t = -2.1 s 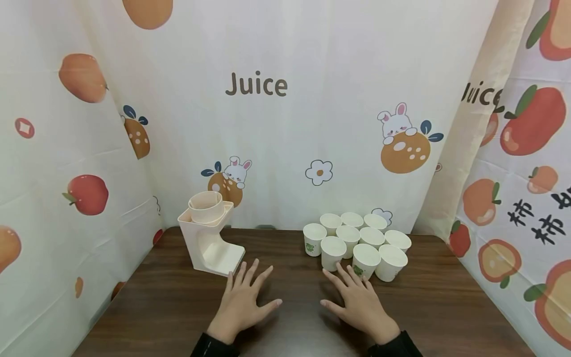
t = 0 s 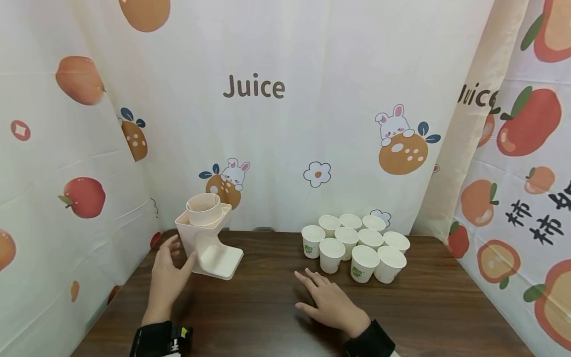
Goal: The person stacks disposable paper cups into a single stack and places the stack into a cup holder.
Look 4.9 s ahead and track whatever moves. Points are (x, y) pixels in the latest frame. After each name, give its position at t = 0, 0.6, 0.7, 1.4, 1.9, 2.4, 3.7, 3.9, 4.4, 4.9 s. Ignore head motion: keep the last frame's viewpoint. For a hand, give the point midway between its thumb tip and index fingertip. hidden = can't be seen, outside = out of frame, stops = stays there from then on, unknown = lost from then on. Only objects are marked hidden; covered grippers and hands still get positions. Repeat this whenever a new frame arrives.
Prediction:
cream plastic cup holder: (204, 236) (205, 236) (204, 236) (204, 236) (204, 236) (206, 238) (225, 249) (227, 250) (234, 254) (235, 255)
left hand: (182, 246) (184, 238) (184, 238) (187, 242) (187, 243) (189, 244) (209, 259) (212, 261) (219, 265) (220, 266)
right hand: (296, 290) (288, 289) (287, 288) (277, 291) (274, 292) (284, 292) (317, 291) (319, 291) (327, 294) (335, 284)

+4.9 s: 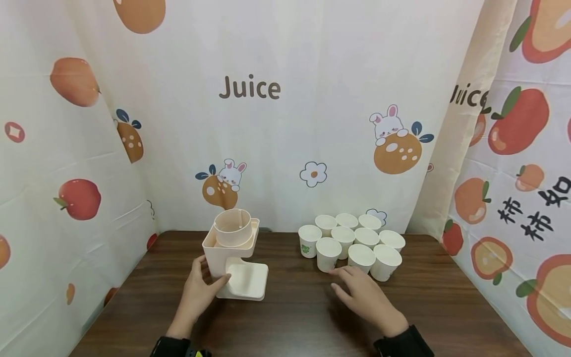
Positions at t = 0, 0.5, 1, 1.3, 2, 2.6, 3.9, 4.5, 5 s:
white paper cup with green logo: (360, 260) (360, 260) (360, 260) (360, 260) (358, 263) (357, 262) (349, 274) (334, 284) (325, 287)
left hand: (217, 267) (214, 270) (211, 279) (222, 287) (244, 297) (265, 298) (291, 291) (309, 283) (317, 283)
right hand: (332, 282) (338, 274) (347, 263) (352, 256) (353, 251) (351, 252) (342, 266) (324, 276) (316, 280)

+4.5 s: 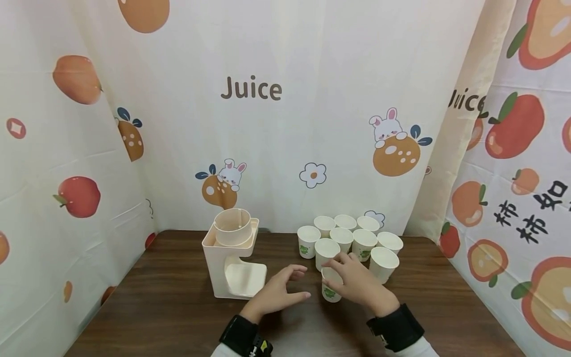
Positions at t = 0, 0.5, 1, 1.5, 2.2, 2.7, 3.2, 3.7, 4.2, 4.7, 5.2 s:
white paper cup with green logo: (333, 284) (325, 287) (320, 288) (314, 292) stops
left hand: (308, 283) (316, 283) (323, 285) (321, 287) (322, 291) stops
right hand: (323, 276) (315, 280) (311, 281) (305, 286) (305, 288) (315, 285) (327, 276) (353, 260) (370, 254) stops

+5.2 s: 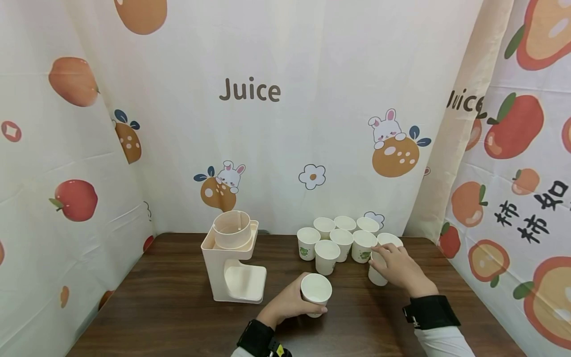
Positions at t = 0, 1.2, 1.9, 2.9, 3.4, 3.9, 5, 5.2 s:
white paper cup with green logo: (379, 269) (373, 280) (367, 282) (348, 276) (338, 279) (325, 284) (315, 293) (314, 293)
right hand: (373, 258) (367, 273) (360, 273) (341, 263) (332, 266) (317, 272) (307, 287) (307, 289)

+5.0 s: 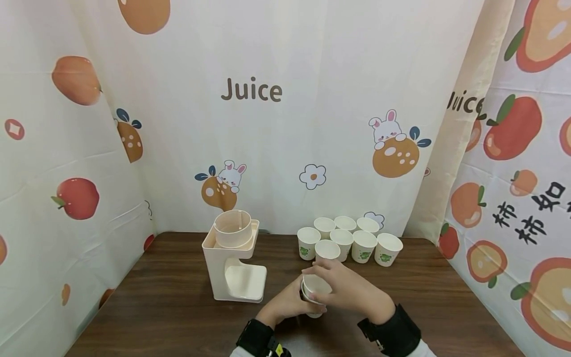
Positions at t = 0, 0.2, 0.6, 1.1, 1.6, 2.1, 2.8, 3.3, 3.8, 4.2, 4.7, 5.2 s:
white paper cup with green logo: (327, 251) (327, 251) (327, 251) (327, 251) (327, 251) (327, 251) (327, 251) (324, 258) (323, 258) (324, 260) (324, 265) (327, 269)
right hand: (308, 286) (307, 289) (307, 291) (306, 291) (307, 286) (314, 270) (320, 254) (319, 250) (318, 251) (319, 253) (318, 259) (319, 265)

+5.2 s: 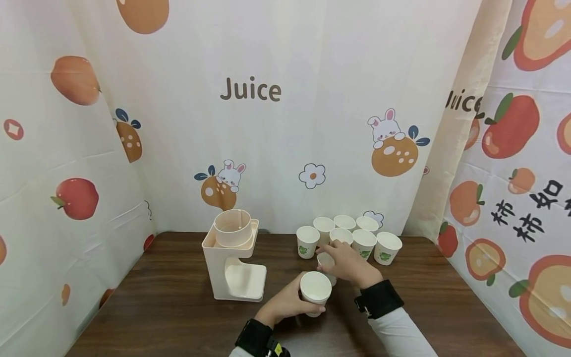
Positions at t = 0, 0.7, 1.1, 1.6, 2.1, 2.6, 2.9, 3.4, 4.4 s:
white paper cup with green logo: (327, 268) (329, 269) (332, 265) (334, 260) (334, 260) (324, 270) (321, 276) (317, 282) (313, 289)
right hand: (319, 264) (321, 264) (324, 257) (327, 253) (329, 256) (317, 268) (312, 273) (306, 280) (303, 291)

